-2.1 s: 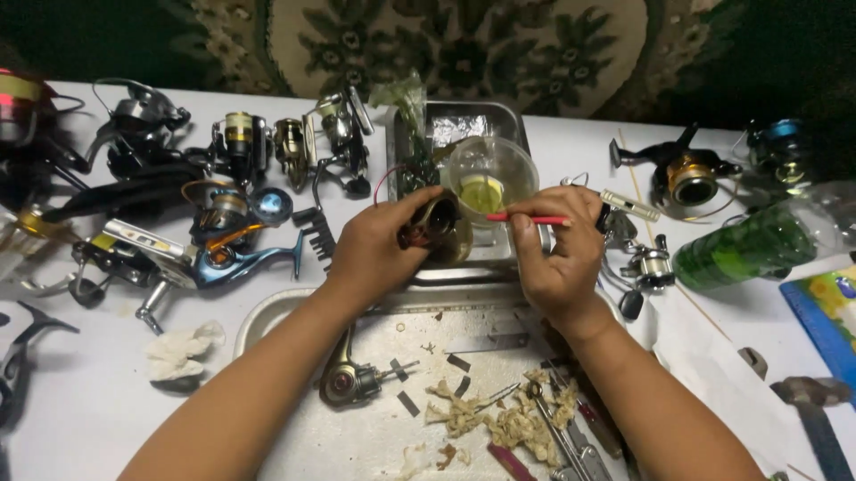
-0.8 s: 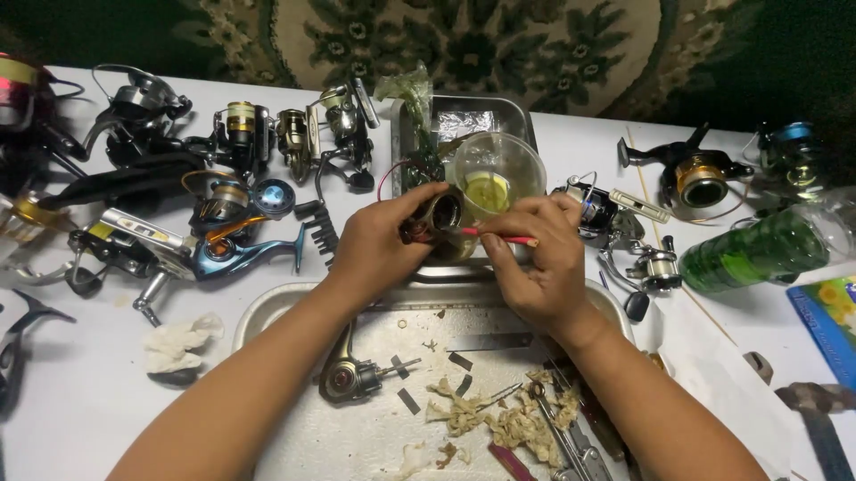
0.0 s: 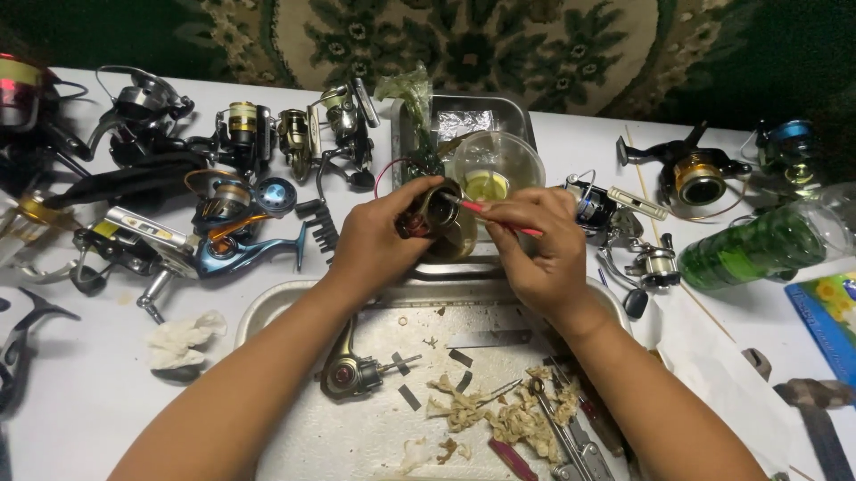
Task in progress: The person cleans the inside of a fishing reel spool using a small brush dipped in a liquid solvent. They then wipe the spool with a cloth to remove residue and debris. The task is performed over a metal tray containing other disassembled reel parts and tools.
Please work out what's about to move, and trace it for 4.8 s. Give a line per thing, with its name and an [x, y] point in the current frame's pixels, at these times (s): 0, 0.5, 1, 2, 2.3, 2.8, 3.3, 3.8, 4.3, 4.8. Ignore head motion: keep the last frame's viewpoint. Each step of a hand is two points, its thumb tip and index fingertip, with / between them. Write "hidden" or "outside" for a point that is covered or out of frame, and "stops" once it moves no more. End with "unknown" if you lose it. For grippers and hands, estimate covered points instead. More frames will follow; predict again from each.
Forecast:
metal reel spool housing with red wire bail: [432, 210] [435, 212] [435, 212] [435, 211] [436, 216] [432, 211] [438, 215] [436, 212] [453, 215] [455, 308]
small red-handled brush: [492, 215] [487, 233] [493, 225] [490, 228] [485, 226] [483, 227] [485, 234] [500, 214] [532, 213] [562, 318]
left hand: [436, 239]/[440, 182] [434, 239]/[443, 185] [434, 237]/[443, 185] [425, 240]/[442, 184] [430, 243]/[446, 187] [430, 236]/[440, 184] [431, 242]/[446, 189] [430, 236]/[444, 184] [434, 243]/[464, 185] [463, 338]/[477, 274]
right hand: [488, 219]/[484, 217] [487, 233]/[479, 234] [490, 227]/[485, 224] [494, 229]/[487, 226] [481, 233]/[479, 230] [480, 235]/[476, 231] [479, 238]/[474, 237] [503, 214]/[494, 212] [530, 213]/[519, 208] [557, 314]/[551, 307]

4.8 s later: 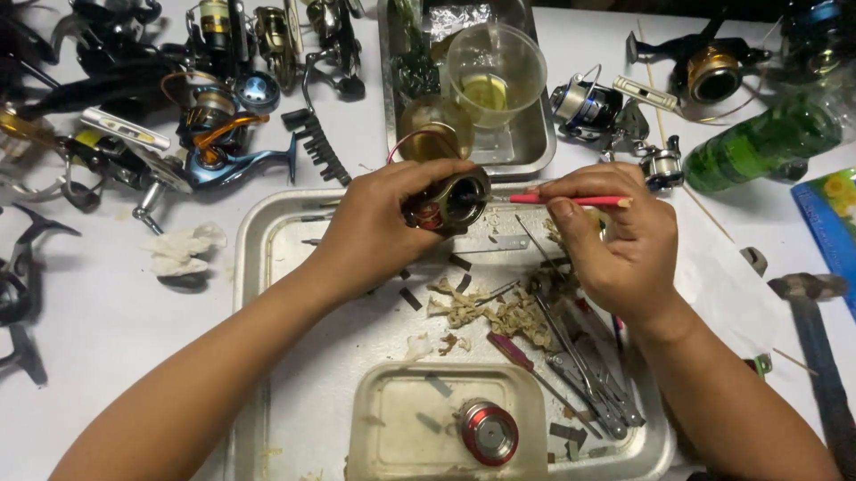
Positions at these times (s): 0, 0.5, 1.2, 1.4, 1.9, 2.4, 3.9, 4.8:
metal reel spool housing with red wire bail: [449, 200] [447, 231] [445, 101] [450, 100] [456, 113] [457, 116] [465, 102] [457, 104]
small red-handled brush: [556, 200] [535, 233] [535, 129] [533, 136] [533, 146] [527, 149] [512, 154] [504, 156]
left hand: [458, 232]/[471, 163] [462, 249]/[470, 194] [434, 123]/[450, 100] [435, 117]/[458, 100] [437, 113]/[478, 106] [452, 126]/[477, 112] [474, 114]/[466, 109] [470, 110]/[465, 105]
right hand: [552, 196]/[546, 191] [536, 230]/[532, 228] [532, 130]/[524, 131] [530, 137]/[524, 138] [527, 151]/[523, 151] [521, 152]/[519, 151] [504, 160]/[502, 158] [500, 167]/[497, 161]

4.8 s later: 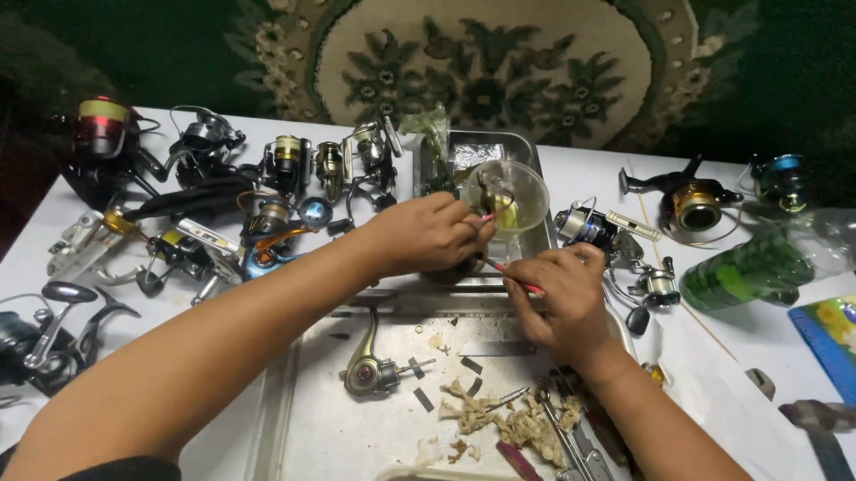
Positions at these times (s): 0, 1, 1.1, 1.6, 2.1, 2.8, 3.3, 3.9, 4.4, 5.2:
metal reel spool housing with red wire bail: [471, 227] [465, 188] [440, 151] [445, 200] [440, 206] [441, 210] [444, 212] [454, 219] [451, 218] [494, 298]
small red-handled brush: [510, 274] [515, 270] [517, 271] [532, 267] [518, 258] [510, 280] [511, 257] [517, 263] stops
left hand: [482, 232]/[477, 228] [461, 204]/[479, 196] [451, 173]/[467, 163] [464, 235]/[456, 173] [461, 240]/[441, 181] [455, 243]/[447, 188] [451, 242]/[446, 189] [460, 244]/[456, 191] [458, 240]/[452, 196] [489, 332]/[515, 272]
right hand: [507, 280]/[504, 275] [509, 275]/[506, 270] [510, 277]/[506, 273] [527, 273]/[524, 270] [517, 267]/[514, 259] [520, 288]/[506, 280] [537, 269]/[531, 260] [599, 412]/[583, 385] [540, 437]/[539, 424] [567, 435]/[545, 410]

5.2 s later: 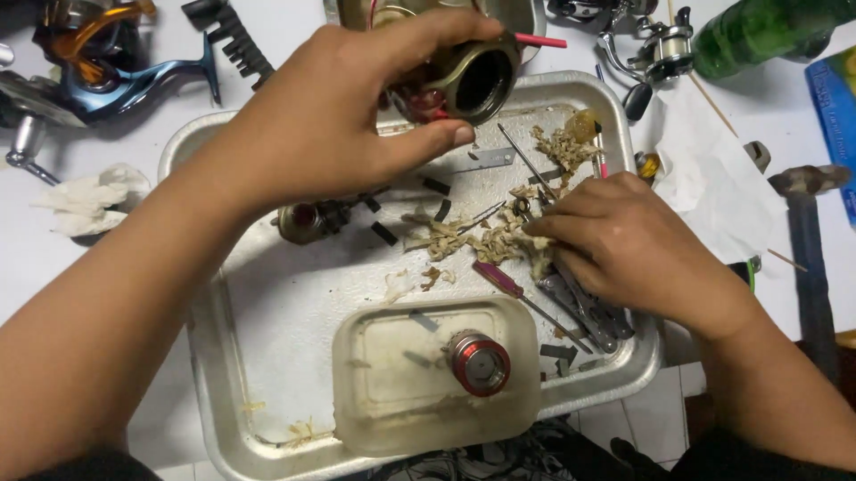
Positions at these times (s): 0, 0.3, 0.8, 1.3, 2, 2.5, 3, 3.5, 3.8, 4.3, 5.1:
metal reel spool housing with red wire bail: [461, 83] [434, 127] [438, 144] outside outside outside outside outside outside outside outside
crumpled stained wiping cloth: [441, 237] [441, 245] [433, 230] [578, 8] outside outside [431, 0] outside outside outside outside
left hand: [459, 139]/[493, 30] [442, 167]/[449, 84] [444, 184]/[450, 103] outside outside [408, 1]/outside [411, 21]/outside [409, 13]/outside [413, 26]/outside [404, 28]/outside [413, 17]/outside
right hand: [552, 249]/[528, 228] [465, 257]/[436, 233] [448, 246]/[456, 235] [625, 31]/outside outside outside outside outside outside outside outside

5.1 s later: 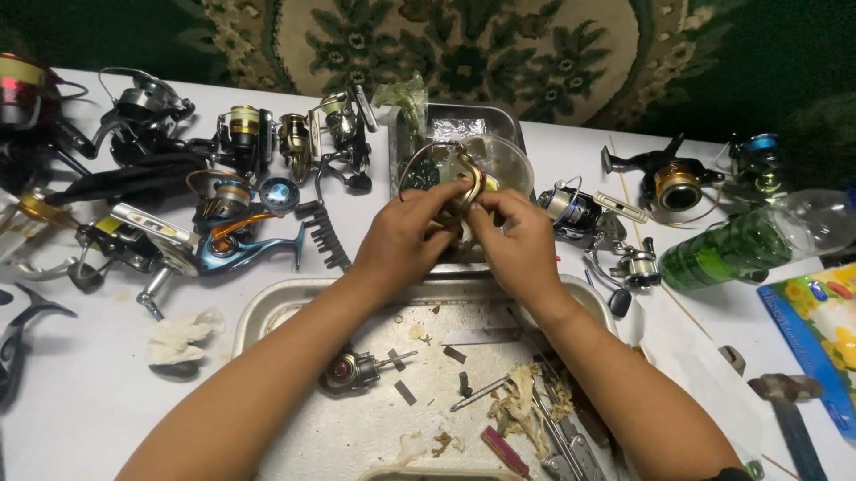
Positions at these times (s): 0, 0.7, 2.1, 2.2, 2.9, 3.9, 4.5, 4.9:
metal reel spool housing with red wire bail: [459, 195] [457, 200] [446, 214] [447, 213] [455, 195] [449, 193] [453, 198] [430, 190]
crumpled stained wiping cloth: [471, 223] [469, 226] hidden hidden hidden hidden hidden [502, 194]
left hand: [451, 232]/[464, 188] [453, 232]/[465, 188] [462, 237]/[461, 186] [463, 236]/[463, 186] [463, 227]/[446, 162] [461, 207]/[458, 172] [459, 220]/[457, 183] [414, 177]/[436, 179]
right hand: [470, 209]/[465, 210] [462, 212]/[458, 217] [471, 195]/[469, 205] [466, 193]/[467, 204] [478, 200]/[480, 199] [467, 210]/[462, 207] [467, 222]/[457, 216] [517, 191]/[509, 177]

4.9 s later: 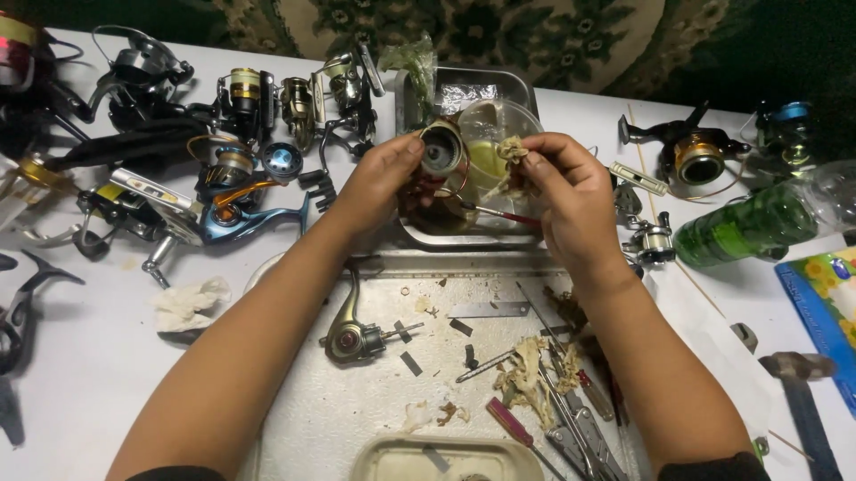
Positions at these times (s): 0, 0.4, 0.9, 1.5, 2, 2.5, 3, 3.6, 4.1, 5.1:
metal reel spool housing with red wire bail: [437, 158] [438, 166] [456, 194] [460, 165] [456, 168] [441, 160] [447, 164] [454, 171] [456, 167] [446, 171]
crumpled stained wiping cloth: [512, 160] [519, 158] [470, 164] [504, 161] [488, 175] [472, 189] [457, 202] [471, 208] [471, 178] [456, 191]
left hand: [420, 143]/[444, 145] [416, 144]/[444, 162] [441, 176]/[458, 158] [461, 196]/[466, 150] [461, 199]/[463, 153] [439, 189]/[445, 146] [443, 188]/[447, 145] [463, 203]/[461, 157] [461, 189]/[458, 145] [466, 213]/[456, 155]
right hand: [529, 158]/[521, 142] [533, 154]/[526, 141] [481, 179]/[481, 163] [517, 170]/[518, 162] [482, 181]/[480, 182] [482, 180]/[479, 178] [467, 205]/[463, 194] [479, 189]/[469, 180] [480, 179]/[473, 173] [464, 201]/[460, 201]

